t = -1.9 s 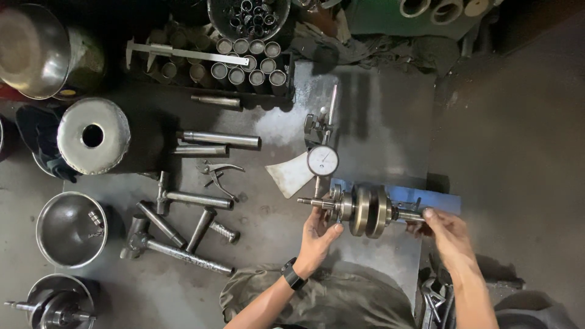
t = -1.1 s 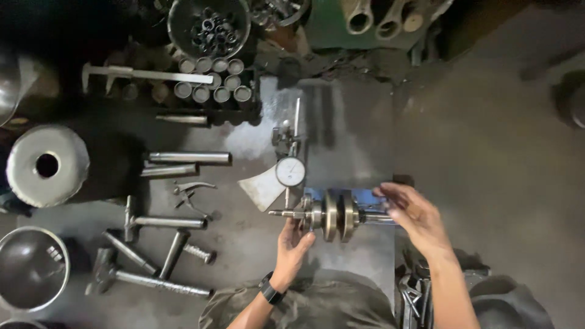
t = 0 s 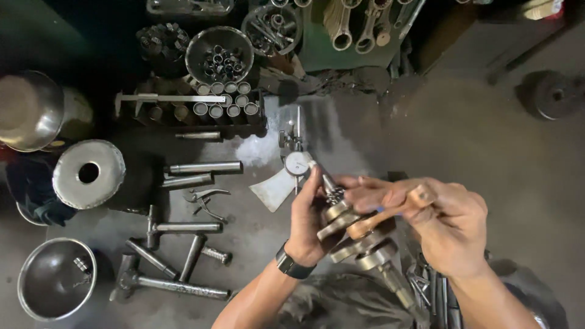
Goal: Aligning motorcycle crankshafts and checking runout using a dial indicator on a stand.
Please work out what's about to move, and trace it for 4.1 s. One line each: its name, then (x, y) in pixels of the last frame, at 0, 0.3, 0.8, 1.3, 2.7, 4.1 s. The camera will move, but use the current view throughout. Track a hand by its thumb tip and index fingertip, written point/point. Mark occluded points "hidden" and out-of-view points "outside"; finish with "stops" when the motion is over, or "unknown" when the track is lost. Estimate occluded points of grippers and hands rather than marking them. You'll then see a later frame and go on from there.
steel crankshaft with connecting rod: (358, 236) (344, 220) (337, 212) (332, 216) (336, 240) (332, 236)
dial indicator on stand: (297, 164) (297, 164) (297, 164) (297, 164) (287, 194) (290, 193)
left hand: (311, 172)/(349, 182) (284, 188)/(318, 193) (304, 221)/(307, 217) (303, 225)/(304, 225) (287, 182)/(279, 151) (286, 180)/(278, 151)
right hand: (410, 202)/(388, 197) (375, 248)/(368, 216) (365, 212)/(363, 177) (360, 210)/(358, 186) (382, 234)/(384, 241) (372, 243)/(370, 226)

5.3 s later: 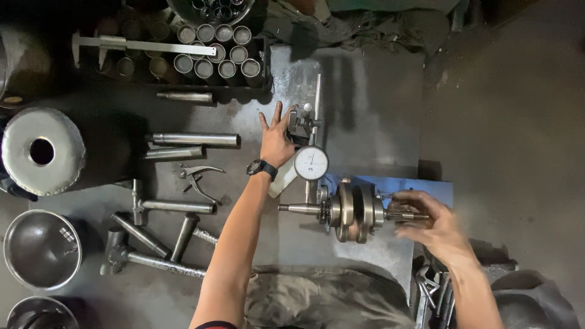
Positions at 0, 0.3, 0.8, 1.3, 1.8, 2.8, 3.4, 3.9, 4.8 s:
steel crankshaft with connecting rod: (355, 211) (357, 208) (364, 203) (363, 205) (363, 204) (363, 205) (362, 207) (362, 207) (442, 283)
dial indicator on stand: (311, 163) (326, 162) stops
left hand: (303, 142)/(294, 108) (292, 171)/(284, 150) (339, 224)/(329, 193) (340, 222)/(330, 194) (339, 222)/(329, 194) (339, 225)/(328, 194) (339, 225)/(327, 194) (339, 226)/(328, 194) (405, 302)/(408, 246)
right hand: (397, 229)/(397, 202) (406, 206)/(401, 209) (404, 222)/(405, 202) (406, 209)/(406, 212) (403, 224)/(405, 203) (404, 224)/(402, 202) (409, 210)/(405, 207) (401, 223)/(404, 209) (513, 299)/(449, 227)

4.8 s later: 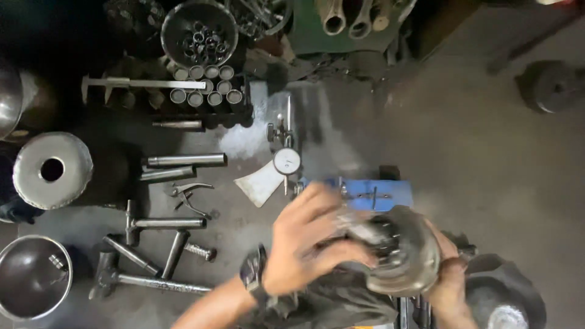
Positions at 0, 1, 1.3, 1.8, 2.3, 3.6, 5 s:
steel crankshaft with connecting rod: (398, 249) outside outside outside (87, 259) (138, 289) (355, 217)
large metal-handled hammer: (156, 263) (156, 263) (154, 312) (218, 277) (181, 251) (181, 228) (200, 198)
left hand: (359, 251)/(358, 207) outside outside outside (54, 277)/(86, 269) (118, 312)/(143, 312) (292, 222)/(296, 210)
right hand: (459, 260)/(410, 215) (200, 282)/(200, 273) (185, 317)/(175, 306) (219, 293)/(221, 274) (179, 242)/(188, 248) (161, 229)/(166, 216) (378, 253)/(387, 187)

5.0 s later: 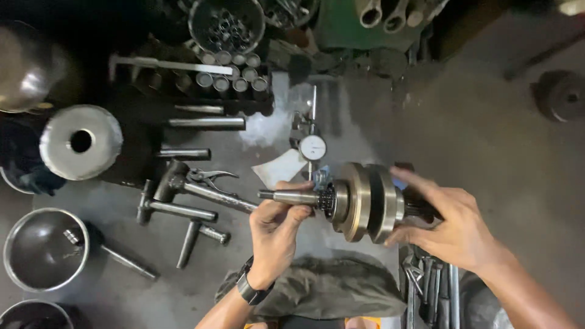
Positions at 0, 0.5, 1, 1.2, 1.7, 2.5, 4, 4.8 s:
steel crankshaft with connecting rod: (367, 202) (350, 191) (345, 188) (346, 186) (347, 198) (348, 195) (345, 197) (342, 194)
left hand: (308, 207)/(311, 195) (313, 204)/(317, 204) (310, 199)/(314, 196) (313, 199)/(310, 187) (331, 207)/(321, 187) (331, 206)/(322, 189) (315, 223)/(299, 202) (310, 226)/(297, 205)
right hand: (389, 236)/(398, 174) (381, 187)/(377, 159) (373, 187)/(370, 160) (380, 180)/(377, 159) (385, 201)/(383, 206) (384, 206)/(382, 196) (384, 204)/(380, 197) (378, 203)/(378, 189)

